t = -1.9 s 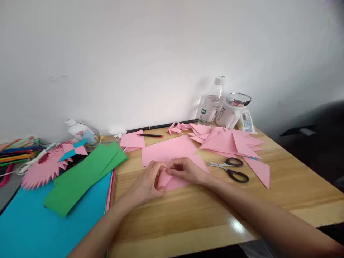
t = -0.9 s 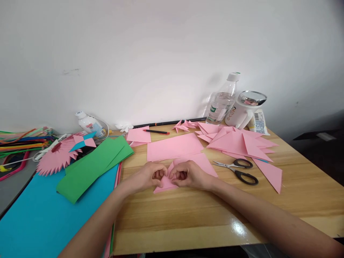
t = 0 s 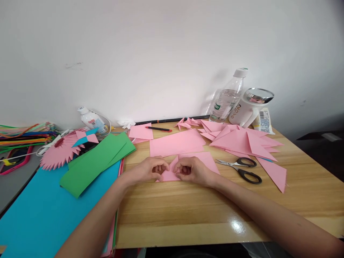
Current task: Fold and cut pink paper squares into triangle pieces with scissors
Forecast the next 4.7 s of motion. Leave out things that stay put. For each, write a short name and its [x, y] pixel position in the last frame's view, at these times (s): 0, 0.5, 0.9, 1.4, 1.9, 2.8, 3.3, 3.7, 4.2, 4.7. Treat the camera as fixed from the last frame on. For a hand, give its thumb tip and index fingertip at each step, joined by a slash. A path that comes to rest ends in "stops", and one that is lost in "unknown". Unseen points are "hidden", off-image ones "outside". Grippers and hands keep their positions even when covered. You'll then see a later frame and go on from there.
left hand: [163, 180]/[168, 175] [159, 179]/[164, 177] [161, 179]/[165, 178] [162, 180]/[164, 179] [161, 180]/[164, 179] [163, 178]/[167, 184] stops

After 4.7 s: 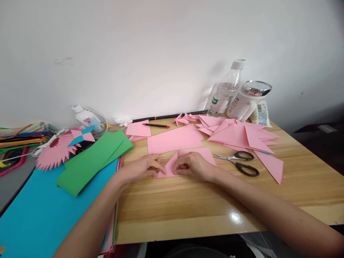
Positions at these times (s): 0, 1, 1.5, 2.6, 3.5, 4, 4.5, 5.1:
left hand: [159, 174]/[164, 178] [167, 172]/[167, 176] [159, 173]/[162, 173] [167, 171]/[168, 176] [153, 182]/[151, 186] [166, 168]/[166, 170] [167, 168]/[165, 173] [172, 172]/[174, 174]
right hand: [177, 172]/[177, 173] [177, 171]/[177, 173] [178, 171]/[176, 173] [177, 172]/[169, 162] [177, 171]/[170, 166] [177, 170]/[167, 164] [180, 169]/[176, 158] [193, 163]/[195, 150]

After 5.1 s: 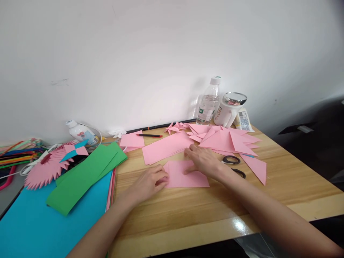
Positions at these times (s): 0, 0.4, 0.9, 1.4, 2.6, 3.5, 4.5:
left hand: [166, 181]/[168, 183] [166, 182]/[170, 184] [170, 179]/[174, 169] [176, 181]/[177, 175] [171, 177]/[180, 177] [176, 180]/[181, 179] [178, 181]/[181, 179]
right hand: [186, 171]/[188, 158] [191, 165]/[188, 163] [185, 173]/[182, 166] [184, 170]/[176, 163] [186, 182]/[174, 173] [185, 182]/[173, 173] [194, 182]/[192, 179]

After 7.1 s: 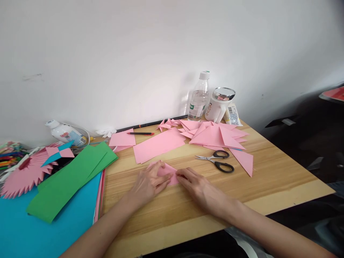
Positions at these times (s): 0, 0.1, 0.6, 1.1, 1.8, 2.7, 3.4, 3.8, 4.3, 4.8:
pink paper sheet: [168, 175] [168, 175] [167, 175] [170, 176] [169, 174] [170, 174] [169, 173] [157, 175] [148, 176] [165, 166]
black-handled scissors: [214, 160] [214, 160] [214, 160] [214, 160] [214, 160] [214, 160] [214, 160] [212, 162] [214, 168] [214, 168]
left hand: [168, 180]/[173, 178] [168, 180]/[173, 178] [169, 181]/[174, 175] [168, 180]/[172, 176] [169, 180]/[172, 176] [169, 180]/[173, 175] [167, 178]/[171, 171] [149, 164]/[154, 155] [144, 162]/[141, 151] [145, 162]/[144, 153]
right hand: [184, 185]/[174, 185] [183, 185]/[172, 182] [182, 186]/[174, 180] [203, 199]/[186, 185] [172, 168]/[175, 170] [162, 156]/[162, 159] [206, 177]/[209, 184] [219, 163]/[208, 162] [169, 174]/[161, 170] [188, 162]/[188, 168]

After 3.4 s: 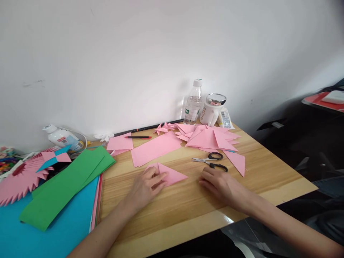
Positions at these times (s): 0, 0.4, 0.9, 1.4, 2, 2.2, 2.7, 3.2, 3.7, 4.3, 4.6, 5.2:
pink paper sheet: [167, 176] [155, 177] [147, 179] [163, 168] [202, 136] stops
pink paper sheet: [155, 149] [155, 149] [155, 149] [155, 149] [155, 150] [154, 150] [156, 149] [155, 148] [164, 160] [176, 179] [174, 180] [177, 180]
black-handled scissors: [209, 161] [206, 163] [207, 167] [207, 167] [207, 167] [207, 167] [207, 167] [207, 167] [220, 161] [217, 159] stops
left hand: [165, 181]/[169, 174] [147, 167]/[152, 158] [142, 165]/[139, 154] [143, 165]/[142, 156] [143, 165]/[145, 162] [144, 166]/[146, 164] [142, 166]/[147, 165] [135, 161]/[138, 159] [144, 175]/[149, 174] [149, 172]/[158, 170] [154, 174]/[159, 165] [161, 183]/[161, 184]
right hand: [202, 179]/[205, 185] [214, 165]/[204, 164] [166, 177]/[159, 173] [184, 164]/[185, 170] [187, 147]/[180, 139] [166, 158]/[162, 146] [157, 245]/[153, 237] [174, 191]/[171, 195] [194, 165]/[194, 147] [169, 194]/[172, 198] [168, 191]/[163, 187] [163, 179]/[164, 179]

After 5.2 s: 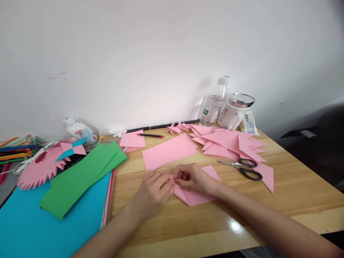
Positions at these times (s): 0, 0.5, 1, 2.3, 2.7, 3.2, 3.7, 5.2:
pink paper sheet: [195, 186] [183, 186] [183, 184] [183, 185] [188, 185] [187, 185] stops
left hand: [175, 187]/[175, 187] [158, 164]/[161, 171] [162, 173]/[161, 169] [164, 181]/[159, 179] [180, 202]/[178, 187] [169, 195]/[173, 186] [165, 197]/[164, 196] [163, 197]/[162, 194]
right hand: [176, 182]/[177, 182] [178, 180]/[177, 178] [180, 185]/[172, 171] [178, 187]/[174, 177] [176, 172]/[178, 174] [178, 185]/[173, 186] [181, 188]/[174, 191] [176, 190]/[176, 191]

